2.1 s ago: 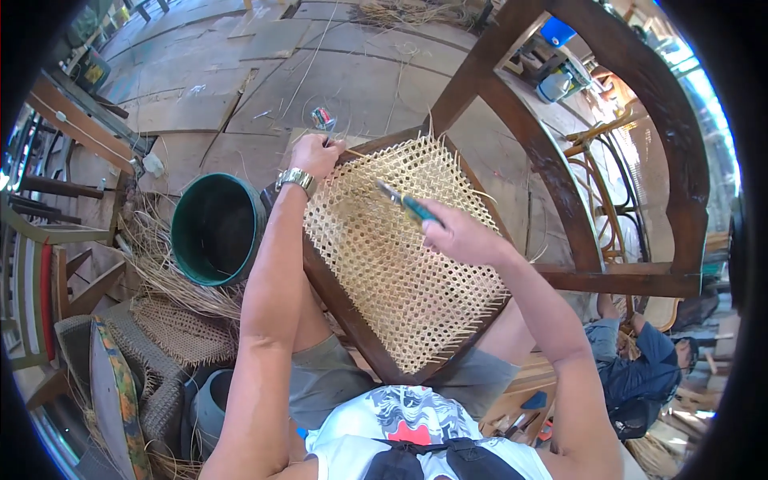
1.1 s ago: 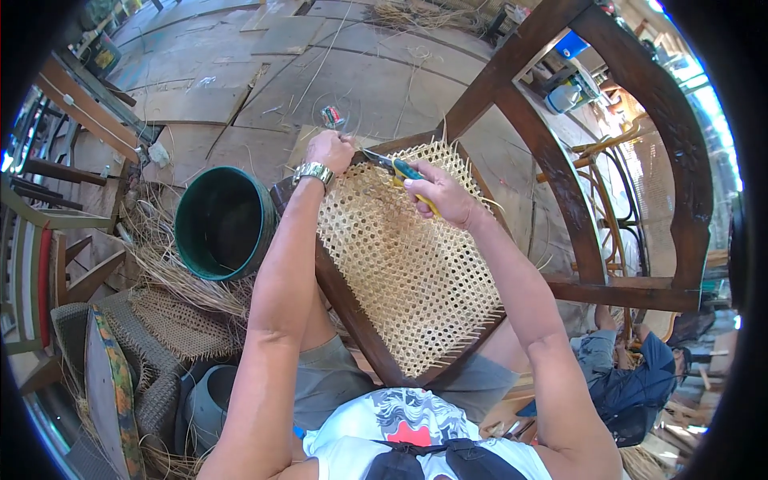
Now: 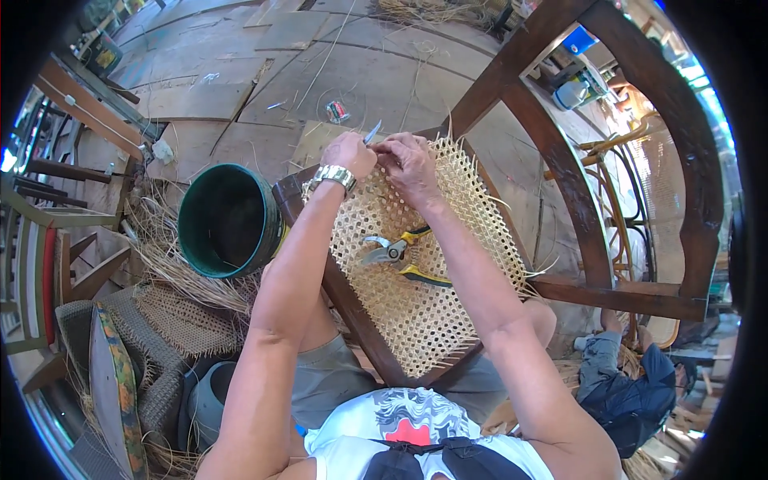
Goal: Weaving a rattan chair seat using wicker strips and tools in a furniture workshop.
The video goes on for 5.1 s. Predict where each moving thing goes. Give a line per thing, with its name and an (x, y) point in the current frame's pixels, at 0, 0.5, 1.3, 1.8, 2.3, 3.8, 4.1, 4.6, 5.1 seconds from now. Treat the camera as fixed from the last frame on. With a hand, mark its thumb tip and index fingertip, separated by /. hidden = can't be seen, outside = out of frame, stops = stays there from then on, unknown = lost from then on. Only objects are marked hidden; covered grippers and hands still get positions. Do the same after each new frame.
yellow and green pruning shears: (403, 254) (403, 254) (403, 254) (403, 254) (403, 254) (403, 254) (403, 254) (403, 254) (469, 248)
small knife: (371, 134) (339, 122) (328, 119) (339, 125) (348, 121) (349, 132) (380, 125) (452, 139) hidden
thin rattan strip: (496, 200) (493, 200) (493, 201) (497, 204) (494, 201) (485, 200) (493, 202) (504, 203) (515, 205)
left hand: (368, 149)/(360, 150) (364, 133)/(355, 133) (361, 129)/(348, 135) (362, 134)/(347, 138) (365, 135)/(351, 140) (370, 147)/(341, 145) (400, 122)/(406, 126) (459, 160)/(457, 154) (503, 209)/(494, 199)
right hand: (380, 158)/(383, 153) (390, 155)/(393, 152) (392, 152)/(396, 151) (390, 150)/(396, 145) (388, 152)/(394, 145) (494, 198)/(500, 216) (500, 207)/(503, 211) (412, 278)/(432, 212) (474, 276)/(481, 246)

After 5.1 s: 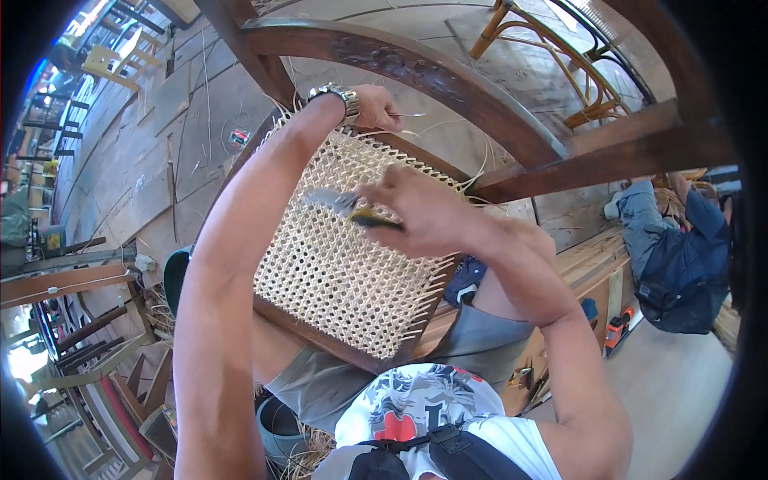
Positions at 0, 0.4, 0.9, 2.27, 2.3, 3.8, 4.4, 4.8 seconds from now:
yellow and green pruning shears: (356, 209) (411, 159) (405, 148) (365, 230) stops
small knife: hidden hidden hidden (360, 120) (361, 120) (364, 129) (360, 133) (372, 131)
thin rattan strip: (412, 115) (426, 138) (421, 136) (464, 147) (458, 149) hidden (390, 99) (384, 100)
left hand: (401, 128)/(389, 124) (403, 138)/(399, 132) (406, 140)/(398, 134) (361, 137)/(359, 127) (361, 137)/(359, 127) (348, 137)/(346, 131) (348, 138)/(353, 132) (355, 137)/(353, 134)
right hand: (377, 235)/(372, 195) (425, 173)/(432, 172) (416, 160)/(423, 154) (392, 119)/(396, 108) (391, 120)/(395, 108) (409, 112)/(414, 110) (414, 116)/(417, 108) (406, 113)/(410, 108)

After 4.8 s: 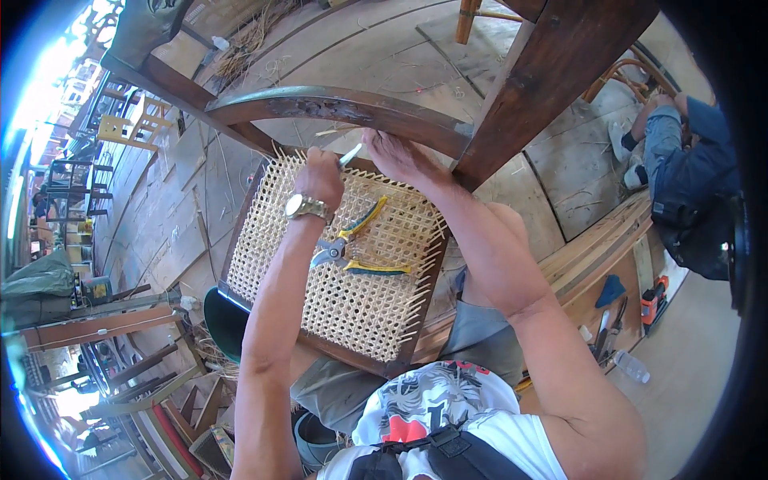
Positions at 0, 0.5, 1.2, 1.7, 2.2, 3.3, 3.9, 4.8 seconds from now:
small knife: (348, 157) (327, 143) (266, 170) (236, 202) (270, 174) hidden hidden hidden
thin rattan strip: (340, 131) (340, 127) (306, 143) (317, 150) (327, 156) (319, 161) (258, 165) (323, 124)
left hand: (334, 167)/(333, 164) (333, 163)/(328, 160) (296, 166)/(304, 160) (259, 177)/(260, 179) (288, 171)/(292, 179) (316, 176)/(311, 187) (247, 169)/(240, 188) (306, 183)/(303, 182)
right hand: (363, 136)/(370, 130) (367, 142)/(368, 128) (318, 139)/(323, 136) (338, 138)/(346, 131) (332, 153)/(331, 150) (334, 157)/(333, 156) (278, 149)/(284, 155) (325, 155)/(326, 152)

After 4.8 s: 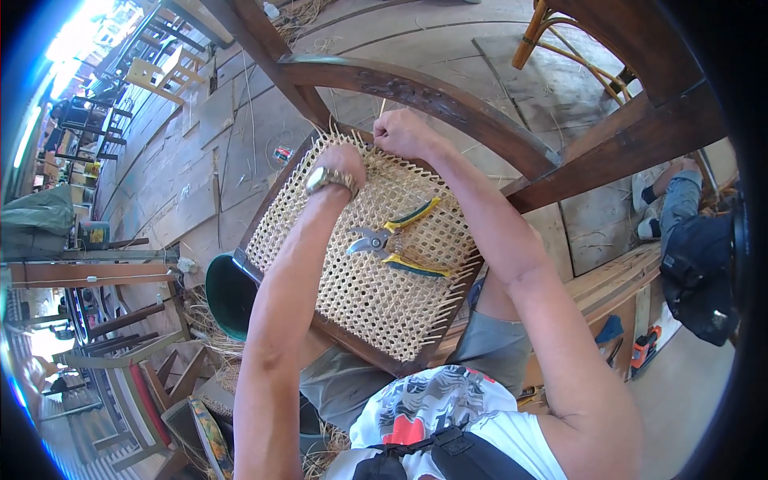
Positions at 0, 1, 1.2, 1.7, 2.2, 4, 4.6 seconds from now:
thin rattan strip: (382, 112) (323, 141) (356, 152) (433, 131) (434, 132) (412, 141) (419, 140)
left hand: (351, 167)/(346, 165) (304, 141)/(292, 156) (322, 162)/(322, 172) (340, 175)/(333, 173) (317, 172)/(297, 179) (285, 175)/(270, 183) (317, 180)/(313, 186)
right hand: (378, 143)/(378, 141) (341, 137)/(339, 140) (364, 145)/(368, 142) (364, 141)/(367, 141) (359, 157)/(357, 152) (341, 162)/(345, 139) (348, 155)/(353, 155)

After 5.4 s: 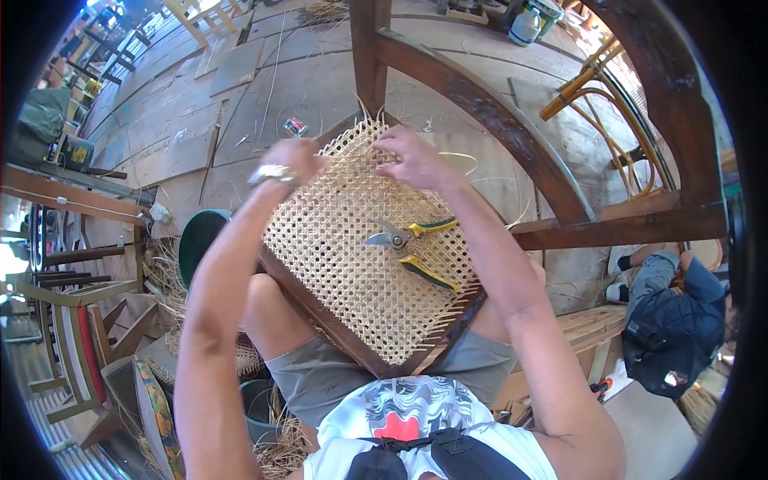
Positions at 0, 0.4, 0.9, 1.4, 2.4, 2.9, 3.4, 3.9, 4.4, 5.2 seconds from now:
small knife: hidden (269, 158) (297, 157) (311, 152) (331, 171) (328, 168) (325, 166) (322, 163) (307, 164) (284, 165)
thin rattan strip: (454, 155) (427, 153) (438, 155) (439, 153) (447, 158) (452, 158) (436, 156) stops
left hand: (327, 157)/(309, 162) (289, 150)/(273, 169) (309, 157)/(299, 160) (317, 152)/(308, 157) (322, 166)/(319, 170) (338, 163)/(332, 162) (270, 159)/(253, 165) (313, 161)/(307, 164) (332, 164)/(323, 167) (276, 165)/(273, 169)
right hand: (382, 160)/(384, 148) (466, 139)/(487, 131) (347, 161)/(348, 151) (344, 159)/(341, 156) (362, 141)/(365, 143) (367, 143)/(368, 143) (357, 155)/(354, 145) (351, 135)/(356, 137) (350, 150)/(355, 150) (317, 151)/(319, 149)

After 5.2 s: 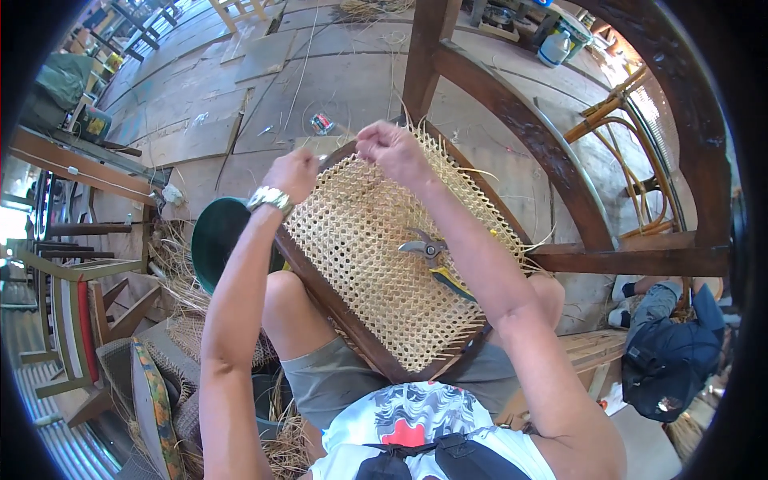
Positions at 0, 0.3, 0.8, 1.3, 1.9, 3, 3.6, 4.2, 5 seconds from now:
small knife: (319, 160) (304, 161) (280, 163) (258, 165) hidden hidden hidden hidden hidden
thin rattan strip: (473, 170) (473, 170) (472, 169) (469, 169) (469, 168) (358, 152) (358, 152) (359, 152) (467, 169)
left hand: (311, 159)/(306, 163) (349, 158)/(341, 159) (365, 154)/(347, 165) (259, 164)/(251, 172) (344, 151)/(337, 151) (345, 152)/(336, 149) (345, 156)/(331, 158) (346, 153)/(333, 156) (285, 151)/(268, 161)
right hand: (358, 150)/(359, 148) (384, 151)/(389, 151) (379, 155)/(376, 153) (358, 162)/(359, 147) (370, 145)/(371, 145) (369, 144)/(372, 137) (370, 148)/(374, 148) (372, 147)/(372, 146) (362, 153)/(366, 130)

